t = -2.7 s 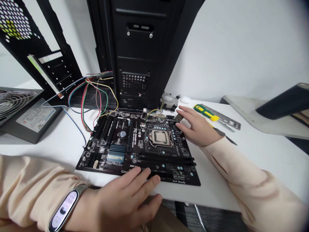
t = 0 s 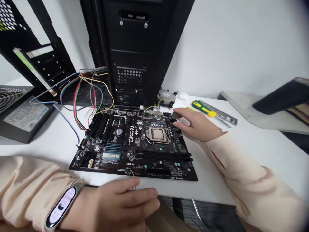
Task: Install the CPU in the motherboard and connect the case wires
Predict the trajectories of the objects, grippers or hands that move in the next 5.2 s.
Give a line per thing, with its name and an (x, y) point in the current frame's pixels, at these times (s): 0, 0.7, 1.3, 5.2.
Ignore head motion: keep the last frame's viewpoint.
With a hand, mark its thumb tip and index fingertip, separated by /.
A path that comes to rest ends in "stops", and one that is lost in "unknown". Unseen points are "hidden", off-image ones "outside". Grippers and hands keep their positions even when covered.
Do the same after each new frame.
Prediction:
left hand: outside/(143, 220) (145, 219)/(160, 208) (117, 155)/(132, 142) unknown
right hand: (174, 122)/(170, 112) (175, 120)/(170, 111) (175, 120)/(172, 111) (164, 129)/(159, 122)

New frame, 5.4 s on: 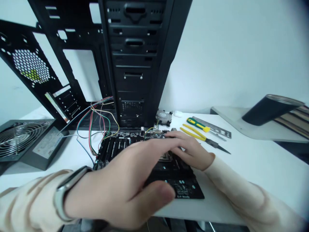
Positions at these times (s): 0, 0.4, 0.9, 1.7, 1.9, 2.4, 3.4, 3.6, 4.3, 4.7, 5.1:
metal CPU socket cover with lever: hidden (160, 152) (160, 152) (159, 151) (159, 151) (159, 150) (160, 151) (160, 151) (165, 149) (172, 148) (180, 149)
left hand: (165, 192)/(172, 150) (151, 192)/(149, 162) (156, 188)/(153, 154) (152, 186)/(154, 155) (154, 187)/(154, 155) (152, 191)/(153, 157) (150, 187)/(153, 154) stops
right hand: (169, 146)/(163, 143) (174, 155)/(168, 152) (185, 142)/(178, 143) (153, 185)/(156, 170) (152, 186)/(154, 169) (151, 182)/(154, 171) (163, 163)/(160, 163) (168, 154)/(164, 153) (171, 146)/(167, 141) (170, 154)/(163, 139) (178, 131)/(181, 144)

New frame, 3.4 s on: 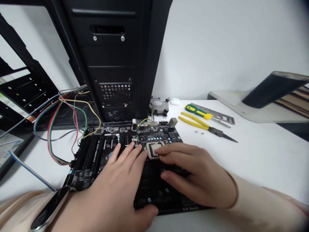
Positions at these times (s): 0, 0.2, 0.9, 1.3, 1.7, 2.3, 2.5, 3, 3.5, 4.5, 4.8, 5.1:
metal CPU socket cover with lever: (155, 150) (156, 151) (163, 147) (170, 144) (182, 146) (180, 148) stops
left hand: (145, 201)/(147, 154) (145, 202)/(146, 153) (144, 201)/(146, 153) (144, 201)/(147, 154) (144, 201)/(147, 155) (144, 199)/(148, 154) (145, 199)/(148, 154) (146, 204)/(150, 164) (146, 201)/(151, 161) (147, 203)/(151, 165) stops
right hand: (161, 170)/(158, 169) (168, 156)/(163, 156) (171, 143)/(164, 137) (169, 153)/(159, 134) (179, 122)/(183, 138) (174, 125)/(191, 138) (174, 126)/(194, 137) (177, 142)/(173, 146) (159, 159)/(151, 148) (163, 161)/(151, 149) (162, 162)/(151, 151) (164, 162)/(153, 155)

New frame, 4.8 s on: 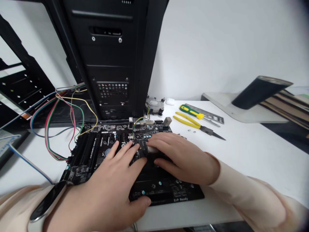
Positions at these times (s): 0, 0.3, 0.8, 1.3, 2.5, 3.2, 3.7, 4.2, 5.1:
square silver CPU chip: (153, 149) (153, 149) (153, 149) (152, 148) (153, 149) (154, 147) (163, 143) (185, 133) hidden
right hand: (156, 157)/(146, 147) (158, 158)/(148, 151) (157, 158)/(146, 147) (157, 160)/(146, 146) (157, 160)/(147, 149) (155, 156)/(150, 147) (163, 145)/(158, 137) (183, 131)/(178, 129) (177, 126)/(170, 123)

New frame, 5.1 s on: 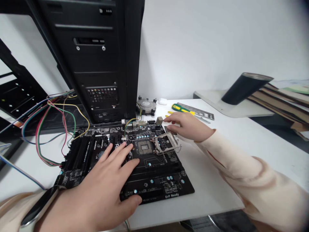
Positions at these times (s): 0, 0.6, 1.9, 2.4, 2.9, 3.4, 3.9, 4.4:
left hand: (132, 192)/(138, 161) (133, 193)/(139, 163) (131, 167)/(128, 159) (132, 169)/(129, 152) (132, 169)/(128, 153) (132, 169)/(127, 156) (132, 170)/(129, 150) (131, 169)/(130, 144)
right hand: (168, 125)/(163, 123) (166, 120)/(162, 122) (135, 136)/(138, 141) (125, 136)/(128, 138) (124, 137)/(128, 140) (120, 135)/(121, 138) (115, 132)/(125, 129) (116, 118)/(127, 122)

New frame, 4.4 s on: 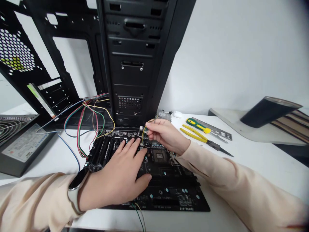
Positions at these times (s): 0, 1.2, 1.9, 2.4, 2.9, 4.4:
yellow-green fan cable with connector: (149, 122) (148, 128) (148, 129) (147, 126) (148, 122) (166, 106)
left hand: (147, 174)/(146, 150) (148, 174)/(145, 155) (149, 175)/(144, 154) (149, 176)/(146, 153) (149, 175)/(145, 158) (145, 173)/(144, 148)
right hand: (141, 124)/(148, 129) (148, 142)/(143, 144) (139, 143)/(143, 147) (140, 142)/(143, 143) (139, 138)/(144, 142) (187, 134)/(183, 137)

